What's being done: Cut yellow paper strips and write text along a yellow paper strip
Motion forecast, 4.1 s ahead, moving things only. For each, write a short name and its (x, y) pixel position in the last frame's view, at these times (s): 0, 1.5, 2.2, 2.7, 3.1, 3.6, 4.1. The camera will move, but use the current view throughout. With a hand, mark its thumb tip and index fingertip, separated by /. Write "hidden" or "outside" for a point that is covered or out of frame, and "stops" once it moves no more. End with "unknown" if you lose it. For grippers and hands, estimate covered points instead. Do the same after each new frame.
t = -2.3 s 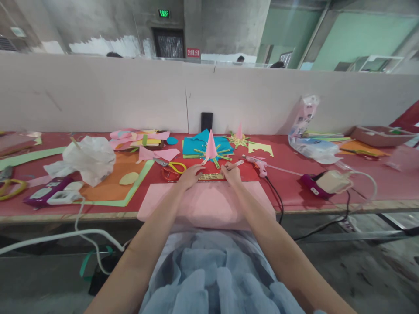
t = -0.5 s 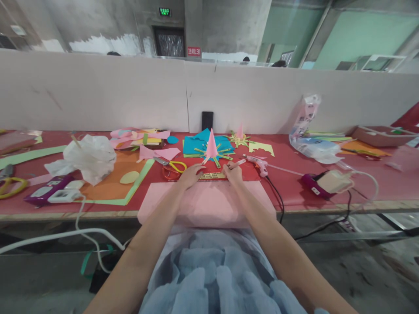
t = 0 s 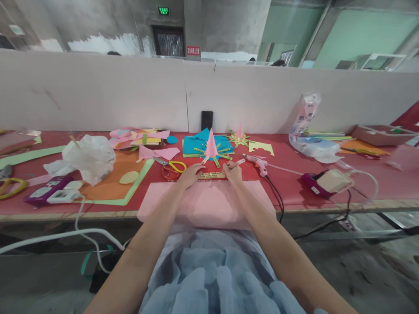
pink marker pen: (236, 164) (238, 162) (238, 162) (237, 163) (238, 163) (240, 163) (245, 164)
right hand: (225, 165)/(227, 170) (227, 165)/(229, 170) (226, 165)/(228, 170) (226, 165)/(228, 170) (227, 165)/(228, 170) (229, 164)/(227, 168) (232, 158)/(229, 162)

